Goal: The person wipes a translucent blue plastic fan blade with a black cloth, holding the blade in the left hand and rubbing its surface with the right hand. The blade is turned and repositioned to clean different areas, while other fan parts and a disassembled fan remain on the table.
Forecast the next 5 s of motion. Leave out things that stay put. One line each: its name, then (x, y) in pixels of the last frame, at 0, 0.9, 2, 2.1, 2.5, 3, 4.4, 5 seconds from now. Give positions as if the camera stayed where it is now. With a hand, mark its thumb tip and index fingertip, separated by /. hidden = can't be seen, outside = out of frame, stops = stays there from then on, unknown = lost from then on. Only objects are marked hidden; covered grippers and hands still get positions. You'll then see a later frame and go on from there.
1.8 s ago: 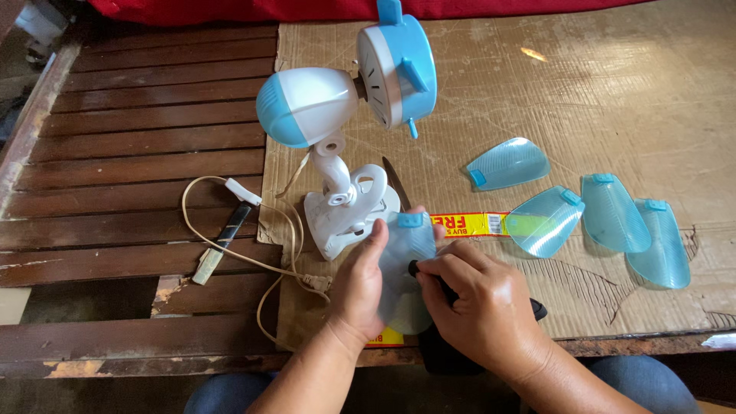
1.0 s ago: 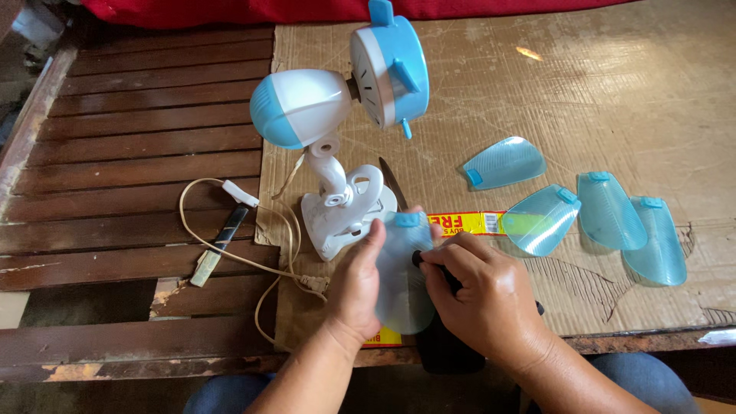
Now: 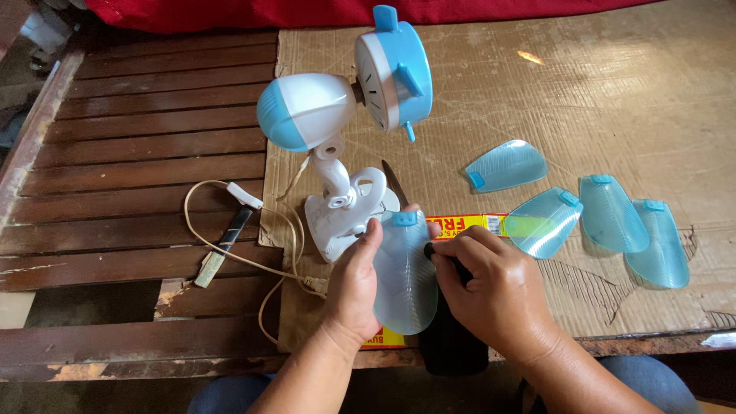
translucent blue fan blade: (405, 273) (416, 288) (420, 293) (421, 294) (419, 294) (417, 289) (419, 293) (428, 308)
left hand: (372, 219)/(417, 212) (393, 232)/(433, 230) (397, 236)/(430, 241) (398, 237)/(432, 243) (400, 235)/(435, 242) (396, 233)/(435, 230) (405, 238)/(443, 235) (421, 248)/(453, 257)
right hand: (438, 258)/(441, 251) (439, 255)/(443, 251) (455, 243)/(456, 236) (457, 239)/(460, 233) (455, 240)/(457, 233) (450, 246)/(452, 237) (449, 248)/(451, 240) (446, 252)/(448, 245)

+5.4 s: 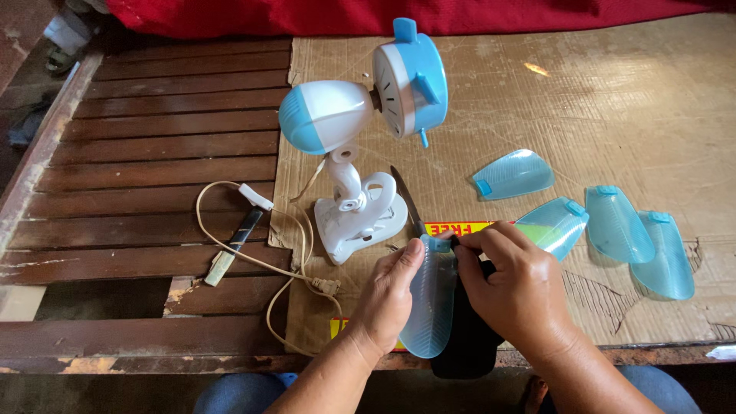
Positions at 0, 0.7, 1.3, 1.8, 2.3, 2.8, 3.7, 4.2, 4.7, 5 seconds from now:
translucent blue fan blade: (429, 298) (432, 302) (432, 307) (434, 272) (436, 269) (436, 269) (438, 267) (436, 272) (440, 273) (436, 300)
black cloth: (467, 338) (467, 341) (465, 339) (462, 325) (462, 323) (461, 325) (461, 324) (458, 327) (464, 322) (467, 324)
left hand: (416, 242)/(451, 239) (430, 257)/(452, 251) (449, 276)/(459, 268) (445, 278)/(451, 263) (442, 276)/(450, 235) (438, 277)/(448, 231) (438, 280)/(448, 233) (436, 283)/(450, 237) (444, 280)/(450, 240) (446, 264)/(447, 265)
right hand: (463, 248)/(465, 242) (461, 250)/(461, 243) (458, 255)/(459, 248) (463, 255)/(461, 240) (461, 255)/(462, 243) (459, 262)/(457, 249) (458, 262)/(458, 250) (453, 261)/(453, 249) (466, 254)/(465, 242) (465, 246)/(468, 237)

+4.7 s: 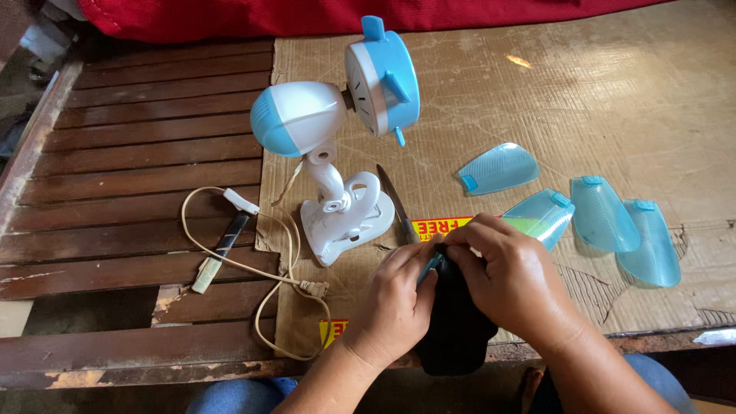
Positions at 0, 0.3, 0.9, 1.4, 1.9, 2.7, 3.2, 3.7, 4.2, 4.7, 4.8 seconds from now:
translucent blue fan blade: (429, 270) (425, 297) (407, 290) (415, 292) (414, 292) (390, 270) (414, 296) (392, 271) (412, 295) stops
black cloth: (453, 319) (456, 320) (447, 353) (453, 344) (452, 344) (494, 293) (453, 348) (502, 299) (451, 351) stops
left hand: (433, 277)/(438, 237) (434, 261)/(436, 262) (382, 233)/(427, 252) (385, 238)/(422, 268) (383, 235)/(421, 264) (352, 213)/(400, 212) (390, 234)/(432, 249) (356, 216)/(405, 216) (384, 230)/(424, 246) (394, 236)/(434, 248) (387, 234)/(429, 243)
right hand: (453, 251)/(452, 239) (453, 243)/(455, 233) (417, 276)/(416, 268) (433, 260)/(432, 255) (433, 260)/(433, 253) (400, 320)/(401, 311) (430, 269)/(429, 262) (406, 309)/(406, 298) (425, 277)/(426, 268) (432, 267)/(430, 261) (426, 273)/(425, 266)

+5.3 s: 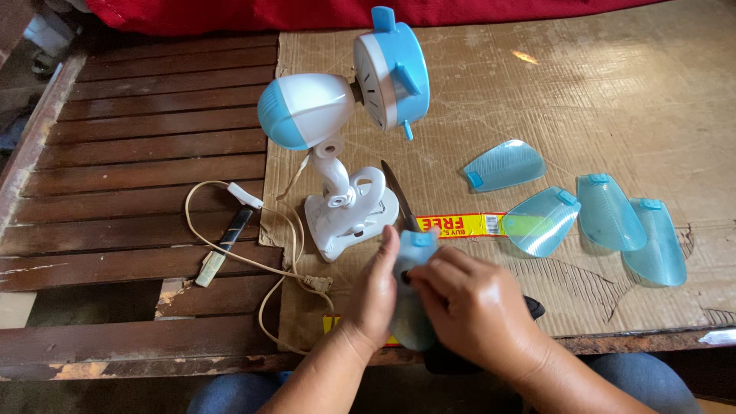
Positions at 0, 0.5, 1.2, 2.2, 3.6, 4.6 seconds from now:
translucent blue fan blade: (409, 292) (400, 279) (401, 288) (412, 297) (405, 291) (410, 296)
black cloth: (449, 359) (498, 293) (447, 359) (455, 350) stops
left hand: (383, 227)/(435, 234) (368, 224)/(427, 230) (371, 219)/(426, 223) (391, 227)/(436, 239) (388, 222)/(428, 232) (396, 227)/(433, 235)
right hand: (418, 288)/(419, 279) (403, 314)/(404, 305) (414, 295)/(413, 284) (430, 267)/(429, 259) (420, 279)/(420, 270) (422, 273)/(421, 259)

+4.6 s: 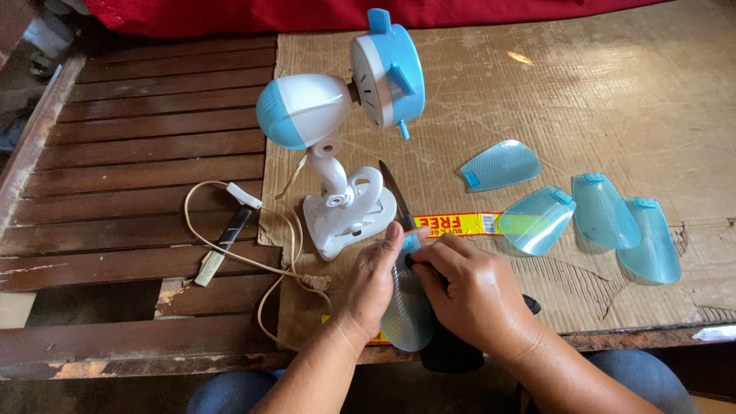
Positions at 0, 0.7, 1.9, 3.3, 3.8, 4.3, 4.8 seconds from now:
translucent blue fan blade: (407, 294) (405, 294) (403, 298) (414, 298) (448, 305) (489, 270) (547, 245)
black cloth: (451, 348) (449, 350) (448, 354) (450, 354) (463, 353) (466, 361) (461, 336)
left hand: (393, 226)/(430, 234) (390, 226)/(428, 234) (393, 227)/(426, 236) (400, 229)/(429, 235) (413, 227)/(437, 228) (440, 218)/(448, 221) (497, 208)/(499, 194)
right hand: (419, 271)/(418, 257) (418, 275)/(417, 261) (410, 283)/(411, 272) (418, 277)/(418, 264) (436, 271)/(438, 262) (437, 294)/(445, 293) (469, 287)/(473, 281)

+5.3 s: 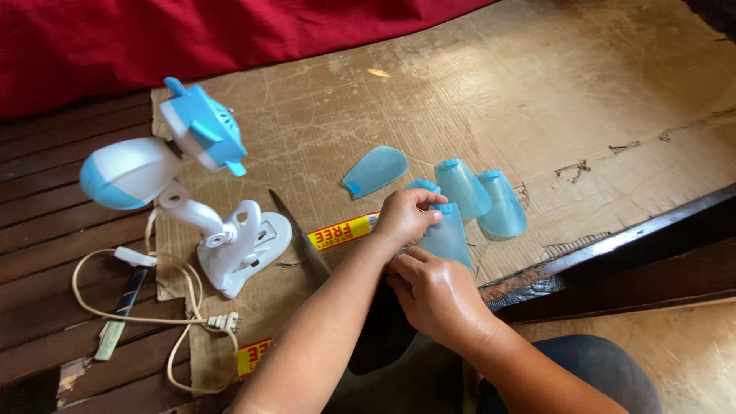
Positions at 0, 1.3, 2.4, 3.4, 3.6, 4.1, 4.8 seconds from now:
translucent blue fan blade: (445, 239) (411, 243) stops
translucent blue fan blade: (376, 171) (366, 184) (246, 261) (283, 275) (281, 275) (300, 257) (274, 275)
black cloth: (383, 330) (370, 307) (332, 321) (342, 308) (335, 320) (320, 345) (337, 313)
left hand: (442, 216)/(445, 201) (343, 198)/(348, 188) (299, 276)/(291, 224) (321, 305)/(320, 242) (322, 298)/(325, 248) (327, 302)/(335, 289) (317, 301)/(312, 237)
right hand: (391, 281)/(392, 274) (376, 232)/(376, 229) (313, 244)/(313, 236) (332, 225)/(336, 222) (321, 242)/(323, 235) (294, 283)/(292, 274) (325, 234)/(328, 229)

